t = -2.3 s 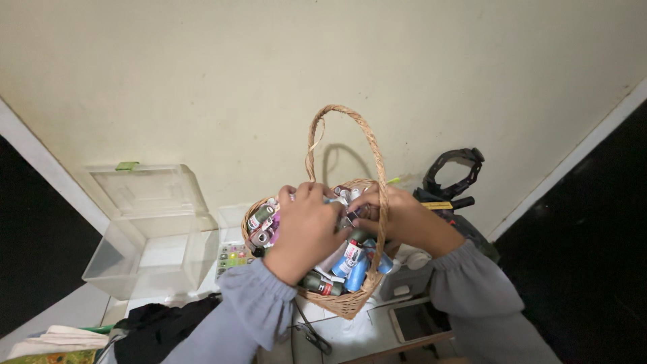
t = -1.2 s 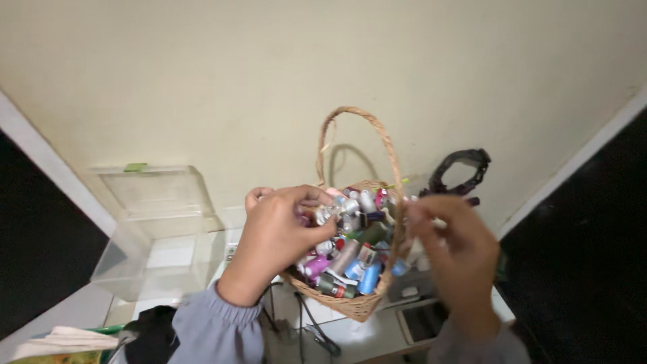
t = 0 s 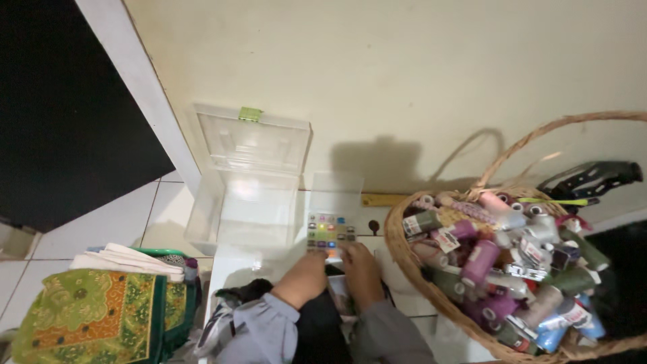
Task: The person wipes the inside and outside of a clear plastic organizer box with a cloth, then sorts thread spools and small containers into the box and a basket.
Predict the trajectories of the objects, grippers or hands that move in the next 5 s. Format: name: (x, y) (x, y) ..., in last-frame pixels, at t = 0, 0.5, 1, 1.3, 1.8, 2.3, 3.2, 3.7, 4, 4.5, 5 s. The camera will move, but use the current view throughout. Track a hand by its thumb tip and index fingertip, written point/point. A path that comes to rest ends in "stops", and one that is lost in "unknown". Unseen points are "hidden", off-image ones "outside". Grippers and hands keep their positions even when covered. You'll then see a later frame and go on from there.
green thread bobbin: hidden hidden hidden hidden hidden (549, 255) (489, 314) (451, 352) (350, 262) hidden hidden
left hand: (319, 269)/(326, 260) (325, 271)/(323, 257) (324, 268)/(319, 258) (343, 238)/(339, 228) (554, 278)/(559, 254) (549, 285)/(568, 259) (567, 291)/(582, 262) (387, 233)/(397, 214) (323, 247)/(329, 232) (315, 257)/(321, 250) (323, 265)/(318, 259)
right hand: (344, 255)/(341, 247) (343, 257)/(337, 245) (340, 253)/(339, 243) (391, 348)/(378, 334) outside (566, 276)/(560, 256) (645, 262)/(639, 257) outside/(454, 345) (354, 267)/(348, 253) (353, 221)/(350, 213) (351, 225)/(347, 212)

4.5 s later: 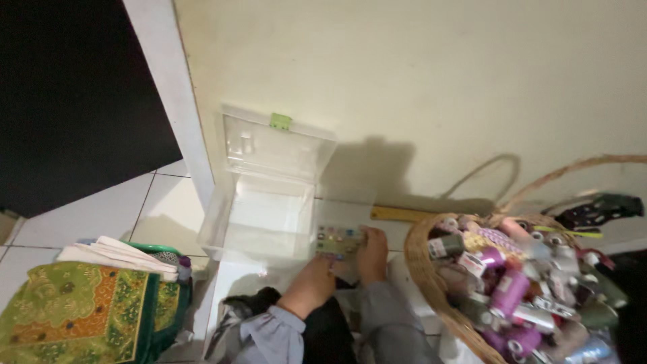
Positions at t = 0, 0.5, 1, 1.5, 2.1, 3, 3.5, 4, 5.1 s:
purple thread spool: (508, 293) (508, 293) (508, 293) (508, 293) (521, 294) (496, 310) (401, 296) (280, 226) (242, 222)
left hand: (328, 273)/(334, 266) (335, 282)/(329, 275) (340, 280)/(340, 274) (371, 287)/(369, 248) (554, 330)/(552, 287) (507, 327)/(488, 278) (335, 293)/(314, 248) (225, 240)/(215, 219) (230, 257)/(217, 236)
right hand: (366, 238)/(363, 229) (363, 241)/(360, 228) (363, 253)/(363, 240) (407, 345)/(392, 299) outside outside/(581, 351) (403, 318)/(408, 286) (283, 226)/(279, 219) (243, 225)/(250, 222)

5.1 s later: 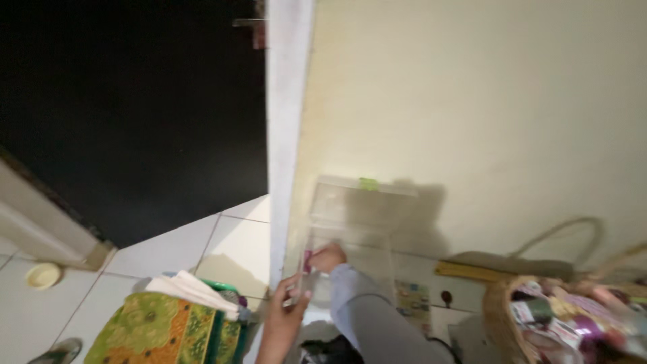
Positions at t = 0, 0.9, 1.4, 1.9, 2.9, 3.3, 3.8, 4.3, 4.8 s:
small thread bobbin: hidden hidden hidden hidden (612, 349) (428, 336) (400, 309) hidden hidden
left hand: (308, 295)/(297, 274) (552, 343)/(545, 292) (583, 352)/(579, 317) (577, 347)/(575, 324) (554, 325)/(563, 306) (427, 303)/(431, 291) (406, 316)/(410, 303) (416, 313)/(421, 299) (563, 350)/(556, 321)
right hand: (307, 265)/(313, 262) (615, 320)/(601, 300) (574, 329)/(559, 308) (604, 342)/(595, 322) outside/(610, 347) (428, 343)/(429, 334) (399, 314)/(401, 300) (409, 319)/(408, 302) (595, 328)/(581, 305)

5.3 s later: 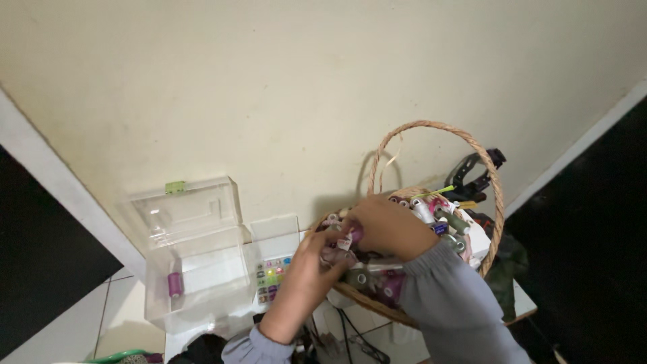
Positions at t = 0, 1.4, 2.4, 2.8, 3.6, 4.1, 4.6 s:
purple thread spool: (351, 236) (205, 283) (195, 292) (179, 285) stops
purple thread spool: (391, 287) (391, 287) (391, 287) (390, 290) (388, 295) (398, 298) (410, 275)
left hand: (349, 261)/(337, 235) (173, 321)/(150, 304) (171, 334)/(147, 312) (238, 251)/(226, 223) (369, 300)/(375, 257) (374, 299)/(376, 252) (383, 303)/(378, 255)
right hand: (361, 245)/(351, 232) (201, 281)/(210, 277) (189, 309)/(207, 295) (276, 282)/(279, 265) (380, 302)/(383, 283) (390, 304)/(390, 284) (429, 291)/(431, 275)

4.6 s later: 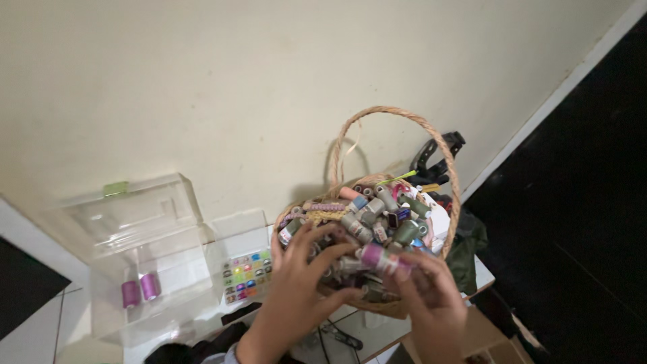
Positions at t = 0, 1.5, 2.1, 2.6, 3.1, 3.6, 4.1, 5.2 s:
purple thread spool: (384, 261) (211, 280) (191, 293) (147, 287) (161, 290) stops
small white wrapper scrap: hidden hidden hidden hidden (300, 337) (303, 341) (304, 343) (464, 270)
left hand: (359, 292)/(352, 245) (119, 301)/(103, 285) (119, 338)/(86, 318) (113, 332)/(80, 313) (168, 295)/(164, 276) (250, 316)/(245, 302) (295, 349)/(289, 330) (403, 362)/(403, 349)
right hand: (403, 275)/(404, 259) (210, 281)/(206, 281) (187, 296)/(197, 293) (151, 289)/(161, 284) (312, 342)/(309, 340) (309, 348)/(307, 337) (315, 347)/(308, 336) (476, 273)/(470, 261)

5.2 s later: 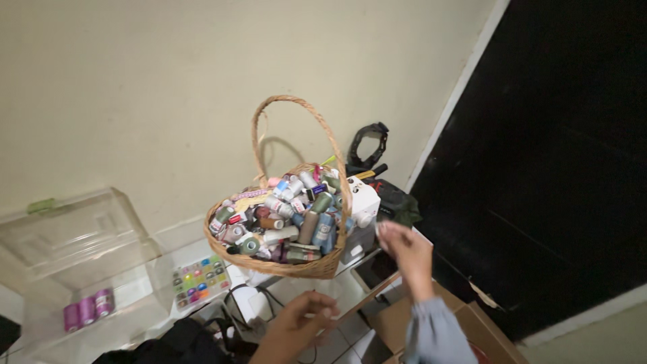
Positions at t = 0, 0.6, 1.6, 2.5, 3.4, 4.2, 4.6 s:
small thread bobbin: hidden hidden hidden (260, 219) (206, 294) hidden hidden
small white wrapper scrap: (380, 232) (381, 194) hidden hidden hidden hidden hidden
left hand: (327, 312)/(331, 304) (364, 297)/(363, 287) (239, 257)/(222, 234) (200, 247)/(197, 226) (154, 291)/(148, 272) (153, 313)/(153, 296) (141, 360)/(145, 315)
right hand: (388, 231)/(385, 224) (375, 198)/(380, 193) (319, 251)/(317, 236) (261, 225)/(269, 220) (197, 299)/(202, 291) (201, 293)/(211, 291) (195, 319)/(198, 313)

